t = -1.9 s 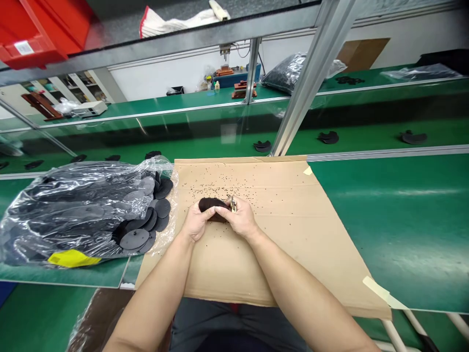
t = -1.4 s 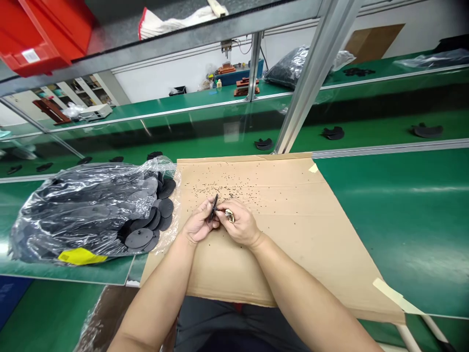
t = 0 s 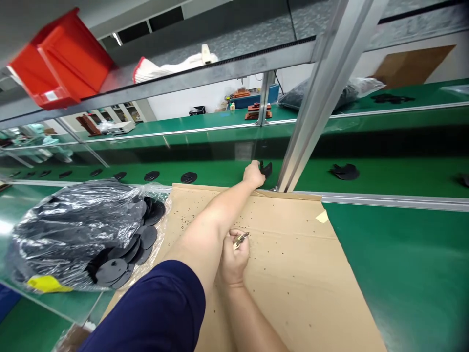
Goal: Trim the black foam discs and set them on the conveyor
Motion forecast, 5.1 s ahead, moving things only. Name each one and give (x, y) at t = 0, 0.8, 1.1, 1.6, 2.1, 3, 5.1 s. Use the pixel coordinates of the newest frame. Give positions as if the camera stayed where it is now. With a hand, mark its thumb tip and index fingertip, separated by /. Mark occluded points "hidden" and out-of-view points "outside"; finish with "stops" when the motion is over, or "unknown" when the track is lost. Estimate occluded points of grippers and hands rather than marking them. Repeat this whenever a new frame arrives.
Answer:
small metal cutters: (240, 240) (211, 243) (208, 252) (206, 245) (206, 245) (207, 247) (138, 239)
black half-round foam piece: (265, 169) (175, 242) (181, 253) (175, 242) (174, 242) (178, 245) hidden
left hand: (266, 175)/(262, 167) (180, 235)/(186, 227) (188, 244)/(193, 233) (185, 235)/(185, 232) (185, 236)/(185, 232) (183, 232)/(184, 222) unknown
right hand: (228, 233)/(231, 234) (202, 243)/(209, 227) (196, 252)/(199, 244) (204, 248)/(207, 244) (210, 252)/(208, 249) (208, 253)/(206, 254) (132, 248)/(141, 244)

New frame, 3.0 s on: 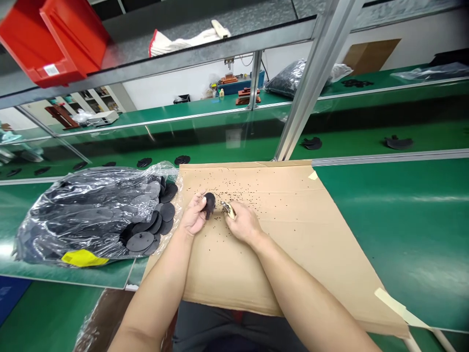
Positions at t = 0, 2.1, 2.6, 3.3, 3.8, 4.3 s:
small metal cutters: (228, 209) (165, 210) (196, 206) (240, 199) (235, 199) (234, 204)
right hand: (230, 214)/(229, 215) (162, 218)/(168, 215) unknown

